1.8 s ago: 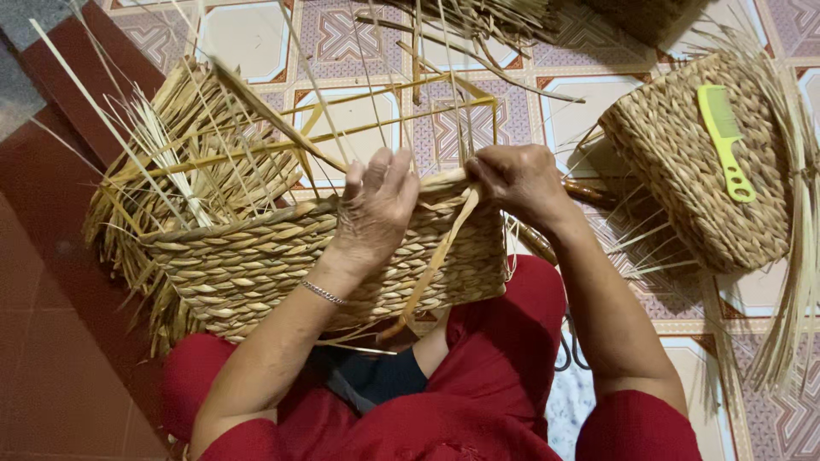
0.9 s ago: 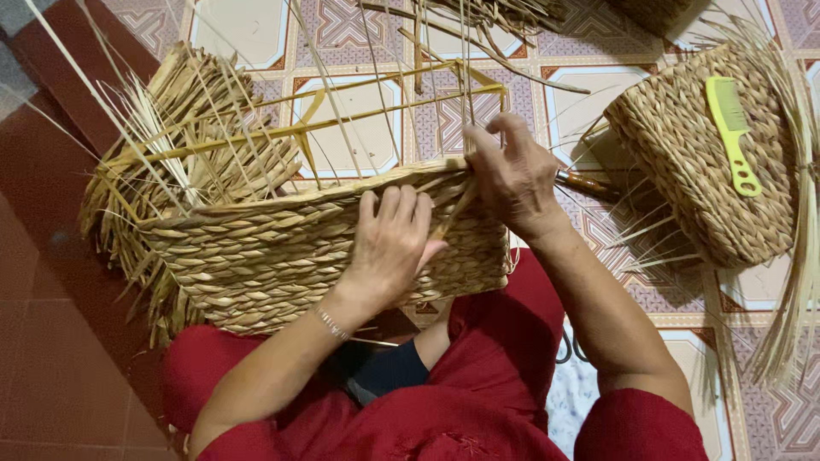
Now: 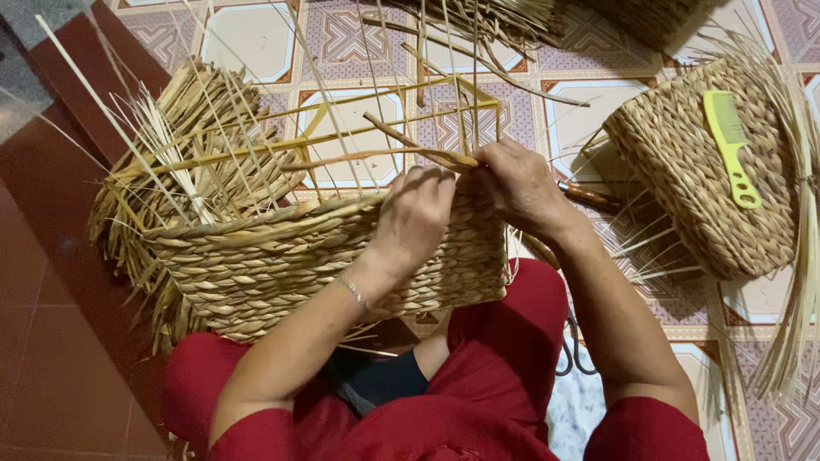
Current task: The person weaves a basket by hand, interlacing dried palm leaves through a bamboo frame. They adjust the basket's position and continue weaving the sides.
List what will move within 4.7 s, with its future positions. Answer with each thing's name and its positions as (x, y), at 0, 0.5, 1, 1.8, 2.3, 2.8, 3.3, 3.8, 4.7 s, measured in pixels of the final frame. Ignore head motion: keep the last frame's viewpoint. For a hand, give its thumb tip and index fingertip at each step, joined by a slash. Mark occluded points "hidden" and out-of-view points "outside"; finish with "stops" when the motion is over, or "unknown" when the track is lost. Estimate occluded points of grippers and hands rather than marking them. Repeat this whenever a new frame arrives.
wide pale dried leaf strand: (413, 145) (374, 203) (408, 191) (437, 215) (321, 196) (381, 208) (326, 201) (330, 220) (338, 222)
narrow brown dried leaf strand: (372, 155) (396, 157) (434, 264) (367, 189) (355, 184) (343, 179) (369, 208) (394, 236) (418, 216)
left hand: (441, 188)/(447, 177) (445, 200)/(461, 204) (393, 193)/(392, 188) (429, 228)/(428, 221) (436, 200)/(441, 189) (443, 168)/(438, 170) (437, 227)/(442, 206) (378, 200)/(370, 205) (393, 243)/(397, 236)
right hand: (479, 169)/(478, 166) (467, 168)/(466, 163) (456, 165)/(468, 174) (445, 165)/(442, 162) (458, 173)/(456, 169) (454, 179)/(446, 168) (451, 182)/(448, 177) (443, 179)/(442, 169) (440, 158)/(467, 140)

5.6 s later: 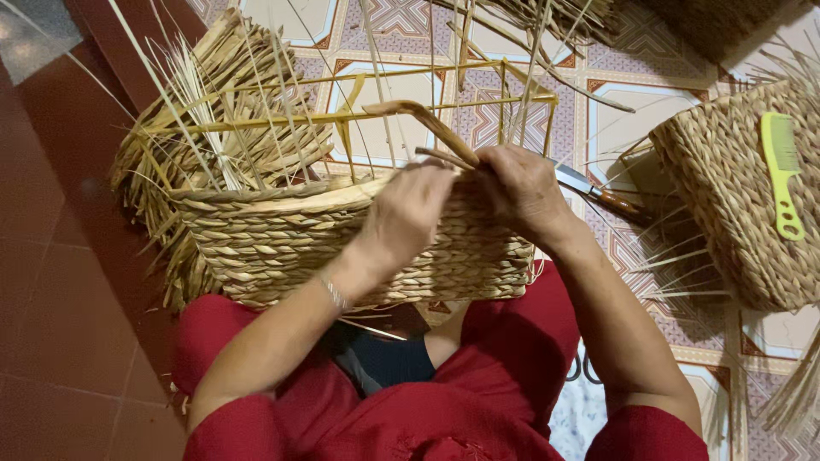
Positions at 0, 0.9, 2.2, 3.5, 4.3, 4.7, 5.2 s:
wide pale dried leaf strand: (340, 197) (419, 264) (328, 168) (353, 139) (363, 213) (384, 185) (371, 190)
narrow brown dried leaf strand: (423, 118) (412, 164) hidden (430, 201) (436, 249) stops
left hand: (444, 195)/(453, 184) (409, 196)/(401, 163) (425, 181)/(430, 171) (421, 178)/(417, 174) (436, 225)/(441, 205) (376, 195)/(369, 184) (366, 201)/(356, 185)
right hand: (479, 172)/(481, 161) (464, 175)/(465, 173) (456, 176)/(451, 162) (454, 168)/(455, 160) (439, 168)/(447, 176) (441, 165)/(450, 180) (435, 166)/(452, 173)

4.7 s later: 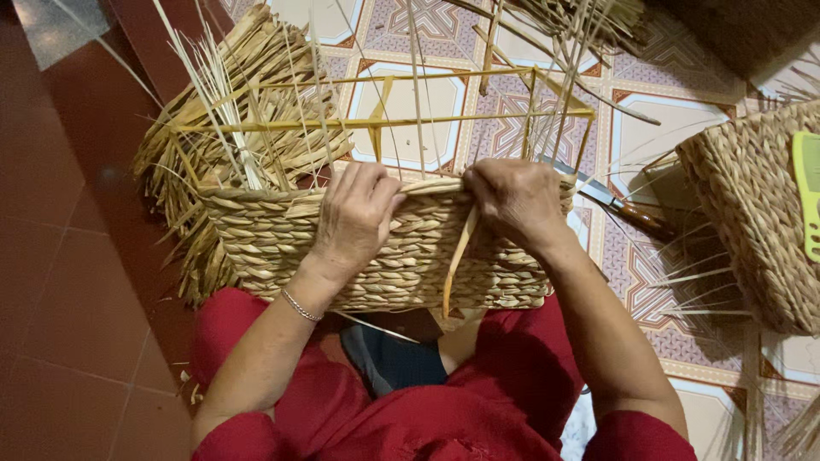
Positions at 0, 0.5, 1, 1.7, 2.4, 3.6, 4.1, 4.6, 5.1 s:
wide pale dried leaf strand: (410, 188) (397, 193) (354, 212) (429, 198) (413, 290) (435, 244) (406, 206) (424, 221) (412, 190)
narrow brown dried leaf strand: (457, 256) (459, 260) (416, 243) (419, 162) (417, 168) (383, 193) (386, 187) (377, 193) (377, 193)
left hand: (402, 198)/(395, 187) (391, 203)/(382, 187) (439, 219)/(439, 199) (417, 184)/(425, 160) (445, 215)/(446, 200) (437, 273)/(417, 241) (367, 218)/(379, 198) (405, 248)/(403, 247) (375, 196)/(381, 187)
right hand: (468, 171)/(476, 186) (463, 171)/(479, 179) (453, 173)/(452, 161) (462, 192)/(459, 171) (454, 178)/(457, 182) (444, 172)/(466, 154) (453, 210)/(436, 182) (446, 188)/(442, 185) (444, 196)/(446, 187)

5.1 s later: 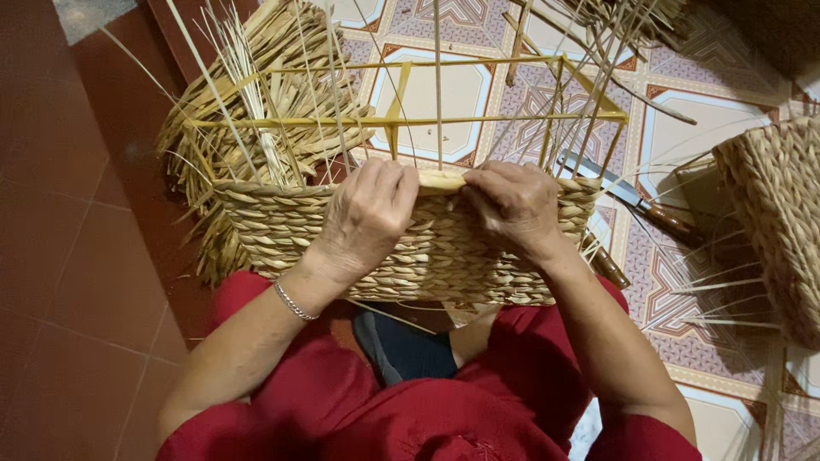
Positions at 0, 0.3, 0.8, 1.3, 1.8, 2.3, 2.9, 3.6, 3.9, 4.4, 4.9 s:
partly woven basket on yellow frame: (404, 218) (404, 219) (404, 218) (404, 218) (404, 220) (406, 218) (406, 216) (420, 222) (400, 217) (402, 218) (412, 212)
wide pale dried leaf strand: (433, 182) (454, 197) (447, 191) (462, 209) (465, 200) (424, 200) (438, 224) (419, 239) (422, 240) (426, 240) (439, 235)
left hand: (396, 185)/(402, 177) (443, 213)/(439, 217) (426, 201)/(423, 205) (461, 222)/(458, 189) (456, 212)/(457, 191) (416, 213)/(415, 184) (414, 246)/(402, 235) (327, 194)/(316, 204) (159, 202)/(165, 200) (227, 231)/(228, 223) (249, 238)/(257, 213)
right hand: (466, 190)/(469, 180) (467, 187)/(467, 182) (469, 186)/(466, 182) (471, 192)/(469, 188) (477, 194)/(470, 189) (486, 199)/(493, 178) (479, 177)/(488, 161) (502, 175)/(506, 164) (516, 172)/(521, 162) (525, 170)/(530, 161) (537, 168)/(542, 162)

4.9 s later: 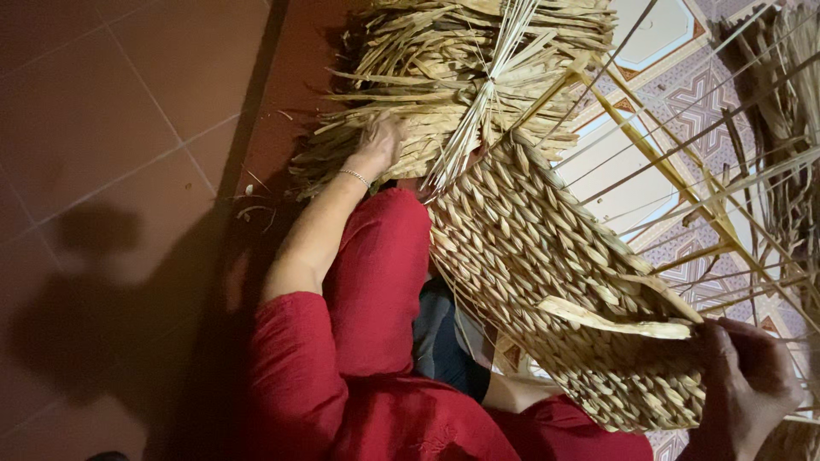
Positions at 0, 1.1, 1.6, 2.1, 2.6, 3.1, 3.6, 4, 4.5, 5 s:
wide pale dried leaf strand: (612, 325) (632, 320) (632, 320) (632, 320) (632, 320) (632, 320) (632, 320) (667, 327) (660, 327) (637, 317)
long tan dried leaf strand: (410, 113) (397, 117) (552, 296) (541, 299) (563, 347) (616, 313) (544, 247) (583, 239) (582, 228) (584, 237)
left hand: (386, 145)/(409, 131) (377, 130)/(386, 121) (564, 313)/(583, 300) (631, 376)/(619, 365) (539, 328)/(518, 328) (471, 177)/(488, 168) (630, 305)/(640, 298) (677, 303)/(697, 295) (663, 309)/(682, 306) (579, 305)/(592, 297)
right hand: (713, 337)/(721, 337) (781, 388)/(802, 377) (610, 353)/(615, 331) (646, 367)/(641, 356) outside outside (681, 346)/(703, 335) (683, 325)/(704, 327) (688, 327)/(698, 330) (706, 301)/(730, 300)

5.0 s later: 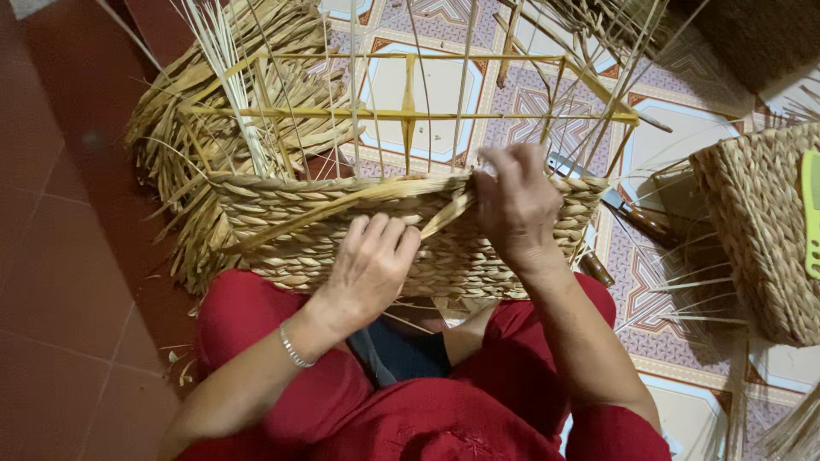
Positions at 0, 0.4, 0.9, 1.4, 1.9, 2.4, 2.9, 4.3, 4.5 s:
wide pale dried leaf strand: (438, 220) (415, 175) (446, 165) (428, 223) (411, 226) (416, 223) (420, 218) (424, 192) (398, 170)
long tan dried leaf strand: (346, 200) (306, 224) (325, 237) (292, 280) (375, 185) (361, 181) (371, 179) (295, 143) (297, 167)
left hand: (409, 244)/(410, 231) (416, 183)/(415, 177) (463, 167)/(455, 162) (417, 208)/(412, 177) (374, 187)/(378, 174) (404, 190)/(401, 184) (409, 240)/(405, 213) (387, 202)/(415, 202) (397, 208)/(393, 175)
right hand: (478, 161)/(484, 148) (471, 196)/(466, 178) (475, 175)/(474, 167) (460, 193)/(454, 179) (450, 162)/(464, 153) (463, 169)/(461, 157) (459, 166)/(487, 162) (436, 167)/(438, 157) (436, 178)/(432, 171)

